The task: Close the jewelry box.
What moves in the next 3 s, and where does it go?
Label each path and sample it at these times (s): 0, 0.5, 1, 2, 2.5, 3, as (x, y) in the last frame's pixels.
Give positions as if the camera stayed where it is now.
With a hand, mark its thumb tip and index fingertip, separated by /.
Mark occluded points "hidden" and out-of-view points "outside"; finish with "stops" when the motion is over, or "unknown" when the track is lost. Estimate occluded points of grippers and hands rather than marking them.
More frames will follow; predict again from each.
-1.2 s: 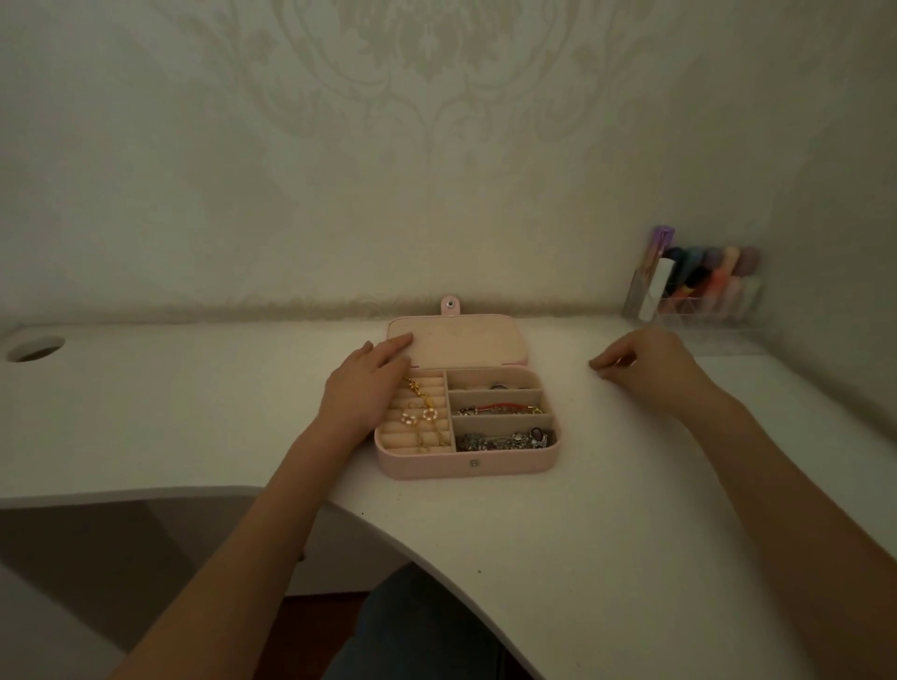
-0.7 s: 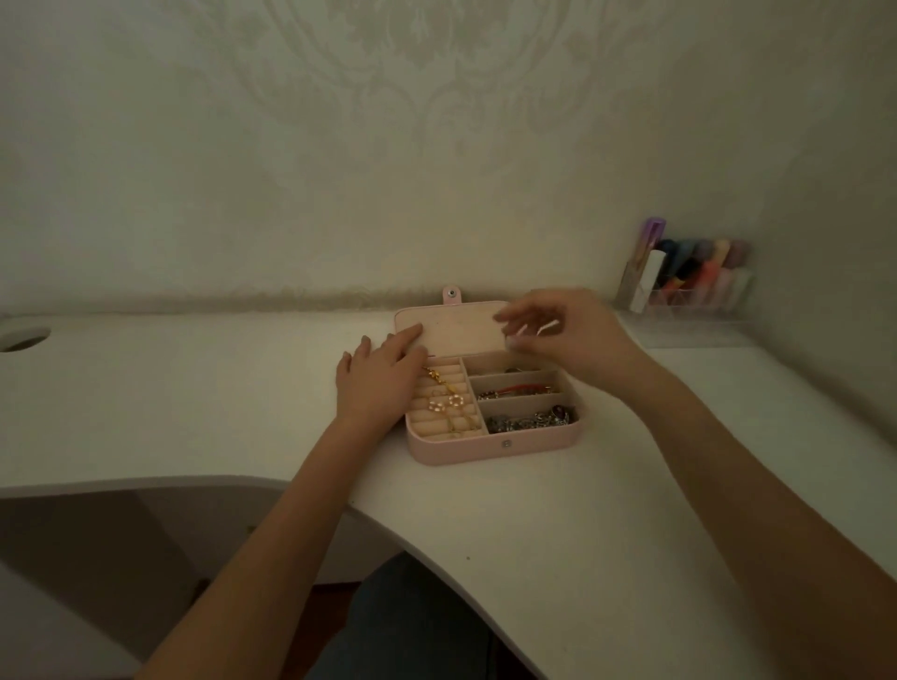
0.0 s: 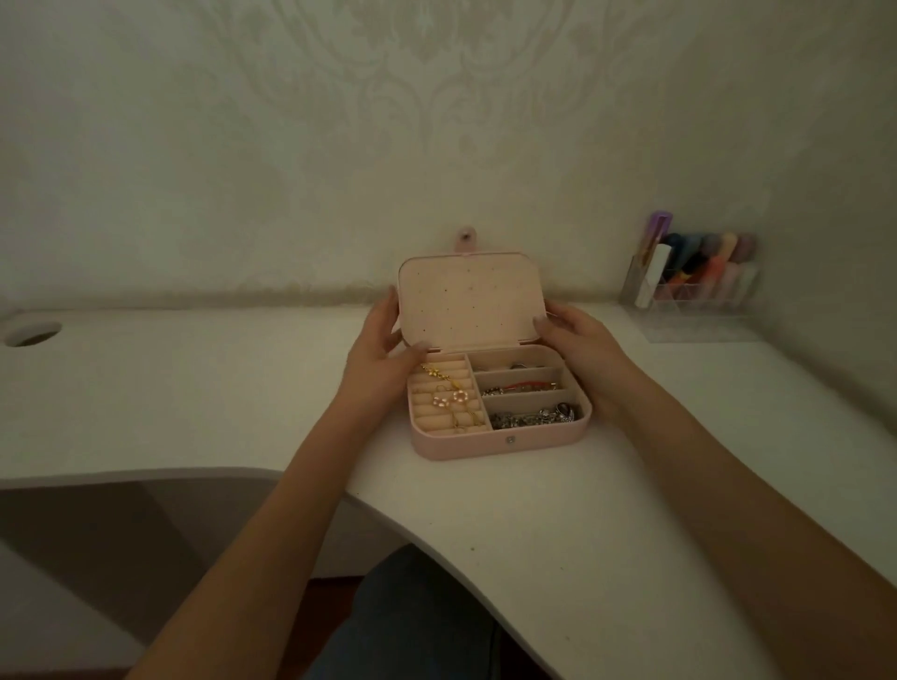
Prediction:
pink jewelry box: (492, 386) (479, 367) (486, 363) (474, 357) (551, 311) (580, 308)
left hand: (431, 345)/(393, 287) (396, 336)/(397, 307) (459, 345)/(436, 309) (469, 393)/(405, 298) (535, 334)/(485, 281) (565, 336)/(517, 282)
right hand: (535, 319)/(529, 307) (537, 321)/(542, 297) (567, 331)/(543, 312) (486, 382)/(478, 320) (575, 326)/(541, 292) (596, 332)/(576, 292)

